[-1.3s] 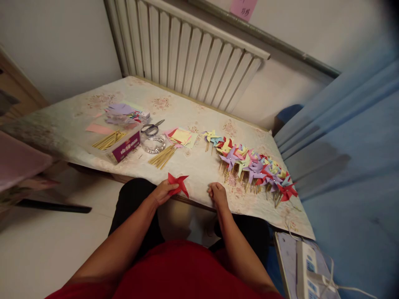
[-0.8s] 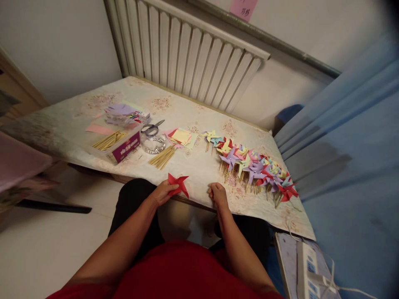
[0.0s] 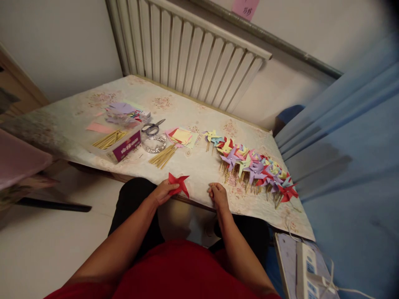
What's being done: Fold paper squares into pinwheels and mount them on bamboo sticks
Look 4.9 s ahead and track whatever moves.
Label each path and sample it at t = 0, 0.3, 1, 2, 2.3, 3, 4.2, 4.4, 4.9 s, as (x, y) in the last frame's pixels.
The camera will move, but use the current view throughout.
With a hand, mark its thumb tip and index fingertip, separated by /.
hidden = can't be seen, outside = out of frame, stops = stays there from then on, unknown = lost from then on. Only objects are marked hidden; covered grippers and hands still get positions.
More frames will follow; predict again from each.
red paper pinwheel: (180, 184) (179, 184) (179, 183) (194, 160) (195, 155) (194, 149) (188, 149) stops
bamboo stick: (214, 204) (214, 204) (215, 205) (214, 199) (213, 196) (212, 172) (194, 157) stops
left hand: (180, 185)/(181, 182) (180, 185)/(182, 182) (180, 186)/(182, 182) (195, 161)/(194, 161) (196, 156)/(195, 155) (194, 151)/(196, 150) (190, 149)/(188, 151) stops
right hand: (211, 186)/(210, 185) (211, 186)/(210, 185) (211, 185)/(210, 185) (212, 183)/(210, 187) (211, 183)/(210, 186) (209, 171)/(209, 165) (192, 154)/(194, 154) stops

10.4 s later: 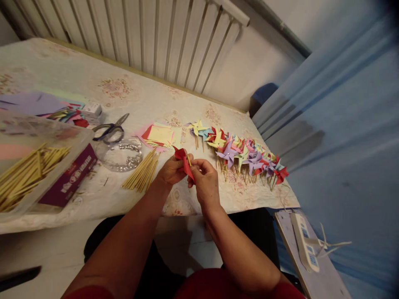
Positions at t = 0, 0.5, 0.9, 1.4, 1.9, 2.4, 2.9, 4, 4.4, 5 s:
bamboo stick: (192, 169) (192, 168) (193, 168) (197, 163) (203, 177) (206, 175) (199, 166) (192, 168) stops
right hand: (191, 166)/(190, 164) (190, 166)/(191, 165) (190, 166)/(191, 165) (194, 161)/(194, 161) (195, 160)/(197, 162) (200, 164)/(200, 153) (197, 166)/(192, 159) (190, 165)/(190, 165) stops

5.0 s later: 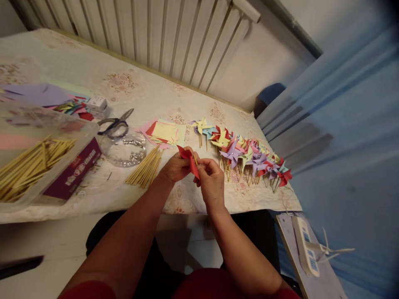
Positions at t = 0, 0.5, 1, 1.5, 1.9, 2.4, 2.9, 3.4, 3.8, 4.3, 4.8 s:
red paper pinwheel: (190, 161) (190, 160) (191, 160) (191, 159) (191, 159) (190, 151) (188, 149) (194, 146) stops
left hand: (196, 161)/(189, 159) (195, 160)/(190, 159) (196, 159)/(191, 159) (196, 159)/(191, 156) (196, 159)/(193, 158) (193, 151)/(190, 147) (190, 149)/(188, 145) (191, 147)/(189, 153) (192, 153)/(189, 156) (198, 156)/(194, 159) (199, 158)/(194, 162)
right hand: (197, 164)/(196, 164) (196, 163)/(197, 163) (196, 162)/(197, 163) (195, 162)/(194, 164) (195, 162)/(195, 163) (204, 173)/(203, 171) (207, 183)/(205, 187) (208, 179)/(206, 183) stops

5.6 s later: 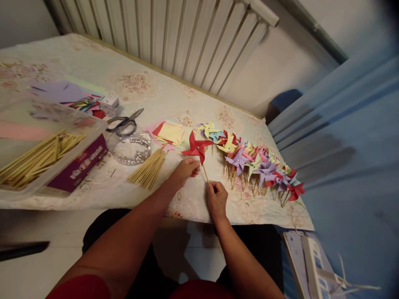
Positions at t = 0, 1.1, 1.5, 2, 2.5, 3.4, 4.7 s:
red paper pinwheel: (198, 148) (198, 142) (200, 141) (200, 142) (198, 142) (216, 127) (209, 127)
bamboo stick: (205, 172) (202, 168) (201, 166) (201, 167) (200, 166) (212, 147) (209, 146)
left hand: (202, 163)/(198, 167) (204, 171)/(202, 172) (203, 170)/(202, 171) (204, 173)/(201, 173) (204, 173)/(200, 172) (203, 171)/(200, 171) (201, 171)/(200, 172)
right hand: (211, 184)/(207, 188) (204, 183)/(201, 184) (203, 183)/(201, 187) (202, 183)/(202, 188) (203, 181)/(202, 188) (212, 157)/(208, 159) (210, 155)/(209, 158)

